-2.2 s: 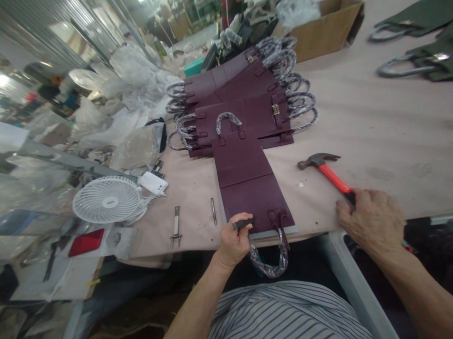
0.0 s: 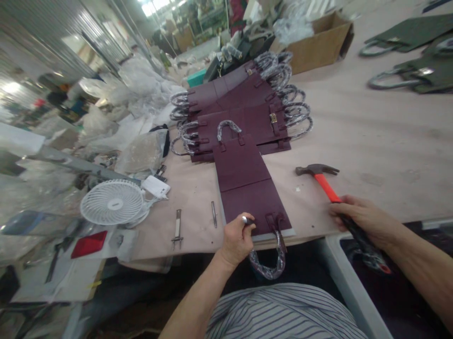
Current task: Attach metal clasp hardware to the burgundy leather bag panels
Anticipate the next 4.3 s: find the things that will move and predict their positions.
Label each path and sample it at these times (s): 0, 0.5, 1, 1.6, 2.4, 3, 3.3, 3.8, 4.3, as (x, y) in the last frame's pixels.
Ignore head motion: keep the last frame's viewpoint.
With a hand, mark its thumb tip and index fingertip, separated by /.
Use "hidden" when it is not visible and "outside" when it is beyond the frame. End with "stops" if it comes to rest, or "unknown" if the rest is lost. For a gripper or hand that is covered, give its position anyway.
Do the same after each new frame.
claw hammer with red and black handle: (334, 198) (345, 196) (309, 233) (310, 192) (317, 202) stops
flat dark metal slot punch: (247, 221) (248, 218) (249, 220) (247, 221) (250, 231) (245, 218) (247, 218) (249, 214) (252, 213)
right hand: (326, 203)/(331, 206) (319, 223)/(330, 231) (318, 252)/(330, 256) (293, 206)/(293, 194) (270, 218)/(268, 203) (271, 218)/(269, 204) (271, 218)/(269, 203) (271, 220)/(270, 205) (319, 212)/(320, 208)

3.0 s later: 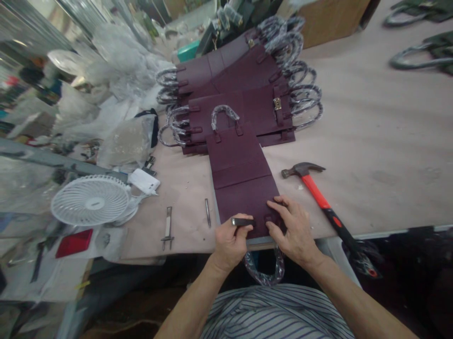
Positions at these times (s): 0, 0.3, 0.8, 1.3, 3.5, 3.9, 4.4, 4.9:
claw hammer with red and black handle: (322, 202) (322, 202) (322, 202) (322, 206) (335, 206) stops
flat dark metal slot punch: (242, 222) (244, 222) (247, 218) (250, 218) hidden (196, 212) (189, 212) (185, 213)
right hand: (270, 221)/(269, 204) (270, 221)/(269, 204) (271, 224)/(270, 206) (324, 213)/(325, 209) unknown

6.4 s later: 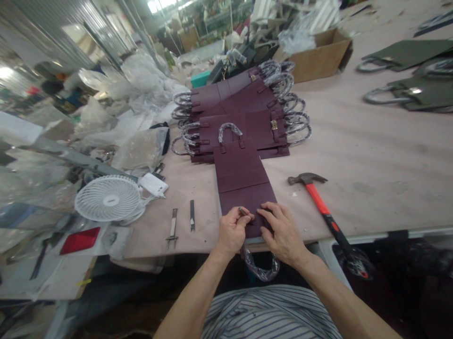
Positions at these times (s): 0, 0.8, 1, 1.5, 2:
claw hammer with red and black handle: (323, 211) (323, 211) (322, 210) (340, 205) hidden
thin round metal hole punch: (244, 213) (249, 216) (249, 216) (254, 217) (253, 220)
left hand: (247, 216)/(248, 216) (250, 220)/(255, 221) stops
right hand: (264, 226)/(257, 212) (282, 217)/(279, 202) (315, 212)/(319, 207) (314, 215)/(321, 226) unknown

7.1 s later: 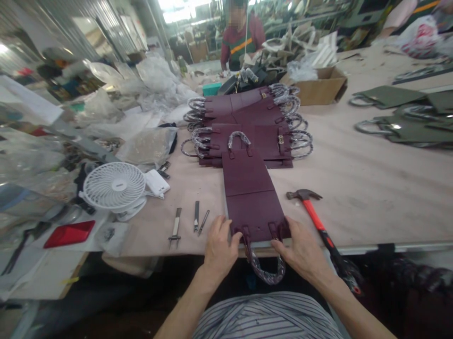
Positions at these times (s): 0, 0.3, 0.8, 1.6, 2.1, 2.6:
burgundy leather bag panel with handles: (251, 192) (252, 193) (255, 196) (257, 206) (260, 229) (361, 311)
left hand: (236, 231)/(233, 221) (234, 236)/(236, 225) (224, 229)/(225, 221) (235, 249)/(228, 250) (238, 255)/(237, 256) unknown
right hand: (275, 236)/(282, 217) (280, 241)/(285, 225) (291, 251)/(292, 234) (283, 267)/(283, 252) (326, 282)/(315, 276) outside

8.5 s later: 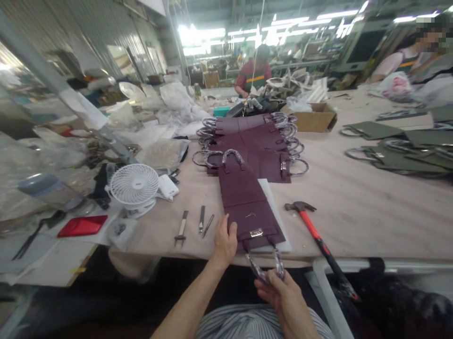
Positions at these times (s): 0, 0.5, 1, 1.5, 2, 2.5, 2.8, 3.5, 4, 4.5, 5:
two-pronged metal punch: (182, 228) (182, 228) (182, 228) (183, 223) (181, 229) (206, 228) (210, 237) (217, 246) (219, 246) (218, 255) (225, 244)
left hand: (232, 224)/(229, 215) (242, 223)/(232, 209) (243, 222)/(234, 207) (203, 217)/(201, 213) (185, 230)/(181, 233) (215, 226)/(215, 222) (219, 231)/(219, 227) (232, 231)/(233, 226) (234, 232)/(236, 228) (232, 235)/(236, 231) (236, 231)/(240, 227)
right hand: (266, 270)/(270, 274) (263, 264)/(265, 271) (273, 240)/(275, 229) (254, 232)/(253, 217) (257, 230)/(257, 217) stops

